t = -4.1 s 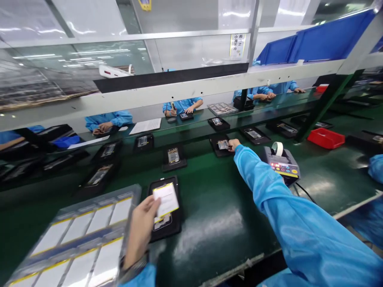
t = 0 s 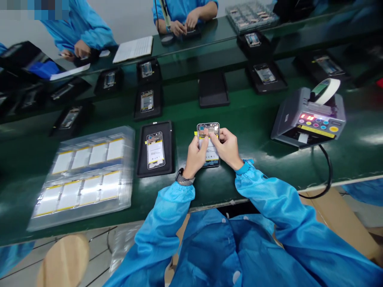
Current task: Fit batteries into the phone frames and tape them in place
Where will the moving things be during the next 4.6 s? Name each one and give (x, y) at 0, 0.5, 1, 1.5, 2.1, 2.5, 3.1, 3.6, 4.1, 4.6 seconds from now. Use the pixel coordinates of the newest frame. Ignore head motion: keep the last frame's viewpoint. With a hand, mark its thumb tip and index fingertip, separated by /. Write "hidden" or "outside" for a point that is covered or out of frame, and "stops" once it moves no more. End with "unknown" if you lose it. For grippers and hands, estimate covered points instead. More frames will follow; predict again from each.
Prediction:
open phone frame: (209, 144) (208, 142) (204, 140) (203, 141) (207, 141) (207, 141) (207, 142) (207, 141) (206, 141) (193, 135)
white battery with yellow edges: (209, 148) (209, 144) (205, 142) (205, 143) (208, 144) (208, 144) (208, 144) (208, 143) (207, 143) (194, 138)
small piece of white tape: (303, 138) (303, 138) (303, 138) (304, 140) (221, 153) (214, 154) (214, 155) (213, 155) (213, 153) hidden
left hand: (209, 137)/(208, 138) (208, 138)/(207, 135) (203, 137)/(202, 134) (206, 137)/(204, 135) (210, 139)/(208, 135) (210, 138)/(208, 135) (210, 138)/(208, 135) (209, 138)/(207, 135) (209, 137)/(208, 133) (196, 134)/(193, 130)
right hand: (210, 134)/(213, 138) (234, 128)/(235, 133) (310, 139)/(310, 146) (303, 139)/(305, 144) (222, 153)/(227, 156) (213, 153)/(219, 156) (214, 153)/(220, 156) (213, 153)/(219, 156) (208, 151)/(218, 152) (196, 150)/(205, 145)

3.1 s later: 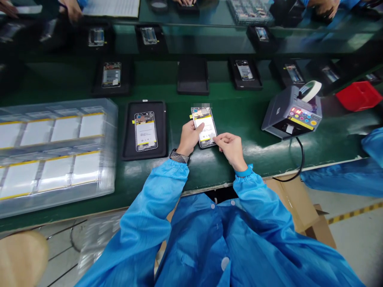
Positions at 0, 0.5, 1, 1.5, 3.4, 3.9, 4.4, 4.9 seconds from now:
open phone frame: (205, 127) (204, 126) (205, 124) (192, 117) hidden (217, 72) (223, 70) (217, 86)
white battery with yellow edges: (205, 129) (205, 129) (206, 127) (193, 120) hidden (217, 74) (223, 72) (216, 90)
white battery with yellow edges: hidden hidden hidden hidden hidden hidden outside (179, 116)
left hand: (208, 123)/(205, 120) (208, 123)/(204, 120) (209, 121)/(206, 118) (196, 115)/(192, 113) (9, 160)/outside (39, 178)/(22, 179) (14, 162)/outside (178, 112)/(169, 108)
right hand: (212, 137)/(216, 141) (211, 138)/(216, 142) (208, 134)/(215, 137) (195, 132)/(203, 130) unknown

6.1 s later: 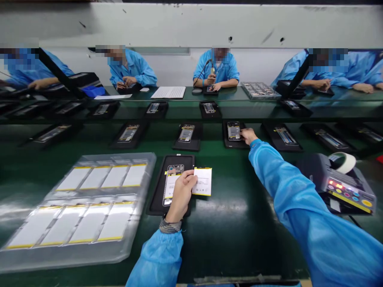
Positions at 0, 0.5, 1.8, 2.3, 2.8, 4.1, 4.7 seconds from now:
open phone frame: (234, 132) (235, 133) (224, 139) stops
open phone frame: (285, 136) (285, 136) (272, 132) hidden hidden (213, 183) (221, 185)
white battery with yellow edges: (234, 133) (235, 135) (224, 140) stops
white battery with yellow edges: (202, 181) (203, 182) (203, 182) (203, 181) (203, 179) (216, 188) (225, 191)
left hand: (201, 176)/(197, 172) (202, 177)/(198, 173) (202, 177)/(198, 174) (200, 176)/(196, 173) (200, 176)/(196, 174) (213, 185)/(204, 182) (228, 184)/(221, 186)
right hand: (238, 127)/(238, 129) (242, 134)/(242, 132) (268, 139)/(283, 137) unknown

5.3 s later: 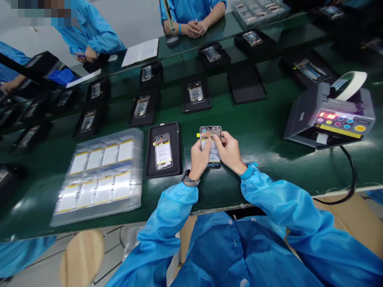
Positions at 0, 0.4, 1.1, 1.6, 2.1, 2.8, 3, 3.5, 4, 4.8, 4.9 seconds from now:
small piece of white tape: (322, 139) (322, 139) (322, 139) (322, 139) (322, 139) (322, 139) (322, 139) (322, 139) (322, 139) (317, 142) (288, 147)
right hand: (213, 136)/(213, 137) (211, 138)/(211, 137) (213, 139)/(210, 136) (211, 140)/(211, 139) (210, 140)/(212, 142) (210, 141)/(211, 141) (211, 141)/(214, 144) (210, 142)/(214, 143) (304, 141)/(301, 147) (316, 146)/(315, 146) (290, 152)/(288, 151)

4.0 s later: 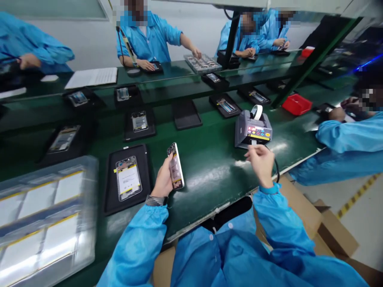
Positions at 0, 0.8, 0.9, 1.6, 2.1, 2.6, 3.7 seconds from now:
open phone frame: (183, 165) (185, 162) (186, 161) (186, 159) (185, 160) (185, 160) (177, 156)
white battery with yellow edges: (184, 168) (186, 163) (187, 164) (187, 162) (186, 162) (186, 163) (179, 159)
small piece of white tape: (254, 143) (252, 145) (237, 151) (193, 172) (193, 171) (192, 172) hidden
right hand: (244, 146)/(245, 150) (252, 148)/(252, 148) (239, 155)/(239, 154) (192, 172)/(197, 174) (192, 172)/(197, 174) (192, 170)/(200, 169) (177, 170)/(188, 168)

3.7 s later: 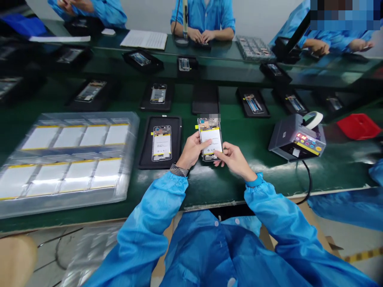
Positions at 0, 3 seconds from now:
open phone frame: (210, 139) (193, 100)
white battery with yellow edges: (211, 142) (193, 102)
left hand: (215, 141)/(210, 132) (63, 146)/(58, 142)

